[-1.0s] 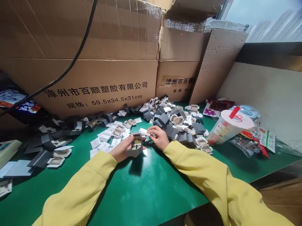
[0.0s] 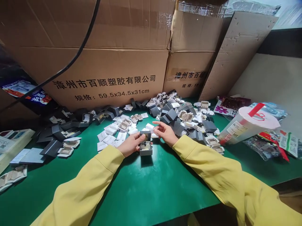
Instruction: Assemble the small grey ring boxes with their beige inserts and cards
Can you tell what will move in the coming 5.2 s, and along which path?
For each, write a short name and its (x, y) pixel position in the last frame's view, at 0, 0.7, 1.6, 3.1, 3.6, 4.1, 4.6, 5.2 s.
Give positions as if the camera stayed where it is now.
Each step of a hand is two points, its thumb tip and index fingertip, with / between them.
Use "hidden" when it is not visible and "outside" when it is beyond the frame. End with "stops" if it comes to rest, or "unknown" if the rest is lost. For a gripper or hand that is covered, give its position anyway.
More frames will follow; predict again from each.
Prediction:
white folded lid insert: (155, 134) (147, 140) (147, 138) hidden hidden hidden hidden hidden
left hand: (147, 136)/(150, 134) (145, 132)/(148, 133) (152, 140)/(149, 131) (147, 145)/(151, 135) (150, 144)/(151, 135) stops
right hand: (154, 130)/(152, 124) (151, 136)/(147, 136) (150, 138)/(147, 137) (149, 140)/(149, 140) (150, 141)/(149, 139) (150, 142)/(148, 141) (150, 138)/(149, 138) (149, 138)/(149, 138)

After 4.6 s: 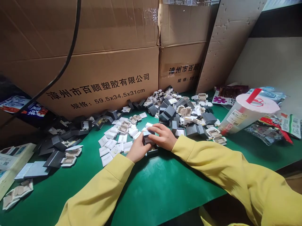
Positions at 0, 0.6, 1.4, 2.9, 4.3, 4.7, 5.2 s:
left hand: (151, 144)/(151, 135) (152, 144)/(151, 136) (152, 142)/(151, 136) (152, 140)/(152, 135) (150, 138)/(151, 138) stops
right hand: (151, 137)/(149, 137) (150, 138)/(149, 138) (151, 136)/(150, 138) (151, 138)/(145, 136) (151, 135)/(149, 131) stops

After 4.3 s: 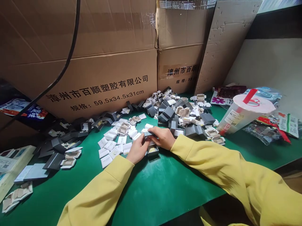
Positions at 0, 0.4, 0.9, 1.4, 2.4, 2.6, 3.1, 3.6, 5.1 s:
small grey ring box: (151, 146) (151, 145) (150, 145) (150, 145) (150, 145) (149, 144) (137, 136) (138, 137) (116, 141)
white folded lid insert: hidden (150, 143) (150, 143) (150, 143) (150, 143) (149, 142) (138, 134) (139, 134) (116, 139)
left hand: (149, 139)/(150, 139) (149, 137)/(150, 140) (148, 137)/(149, 140) (149, 137)/(150, 139) (150, 138)/(151, 138) (148, 137)/(149, 136) (135, 132)/(136, 130) (136, 132)/(137, 132) (113, 135)/(116, 134)
right hand: (150, 136)/(148, 132) (151, 136)/(148, 132) (151, 136)/(147, 132) (151, 137)/(147, 132) (151, 137)/(147, 132) (150, 137)/(146, 130) (148, 142)/(144, 136) (149, 138)/(148, 133) (142, 147)/(139, 135)

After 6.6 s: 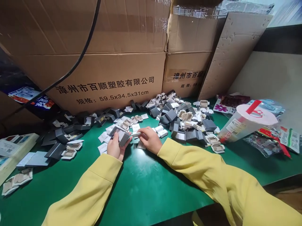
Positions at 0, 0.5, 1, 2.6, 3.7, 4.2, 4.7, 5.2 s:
small grey ring box: (121, 136) (124, 136) (128, 140) (135, 143) (137, 146) stops
small white card: (136, 134) (141, 131) (138, 131) (136, 136) stops
left hand: (117, 132)/(123, 131) (127, 133)/(126, 129) (131, 134)/(130, 132) (135, 135)/(135, 133) (139, 139)/(138, 136) (139, 138)/(138, 136) (140, 140)/(139, 136) (137, 136)/(138, 137)

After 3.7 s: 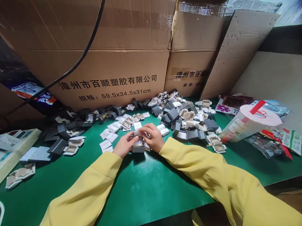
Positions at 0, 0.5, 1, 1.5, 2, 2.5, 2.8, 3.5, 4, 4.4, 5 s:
left hand: (140, 136)/(140, 134) (140, 135)/(140, 134) (141, 138)/(141, 134) (139, 134)/(140, 135) (137, 134)/(139, 136) (140, 135)/(140, 136) (139, 135)/(140, 136) (140, 138)/(138, 134) (140, 137)/(138, 135) (139, 136)/(137, 134) (136, 135)/(132, 135)
right hand: (142, 132)/(138, 132) (141, 133)/(137, 133) (141, 134)/(137, 134) (140, 134)/(137, 135) (138, 137)/(136, 134) (141, 134)/(140, 134) (139, 134)/(140, 135) (140, 135)/(137, 132) (141, 137)/(136, 131) (139, 137)/(135, 131) (144, 137)/(142, 131)

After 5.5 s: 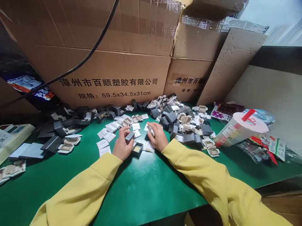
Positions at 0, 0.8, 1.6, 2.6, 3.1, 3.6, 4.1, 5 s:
white and beige base insert: (149, 147) (138, 140) (136, 140) (135, 139) (135, 136) (138, 137) (138, 138) (137, 139)
left hand: (133, 139)/(131, 129) (133, 139)/(137, 135) stops
right hand: (149, 133)/(146, 124) (140, 144)/(137, 134) (138, 146)/(142, 136) (141, 147)/(140, 138) (140, 146)/(140, 144) (140, 146)/(138, 144) (141, 146)/(139, 145) (143, 150)/(137, 146)

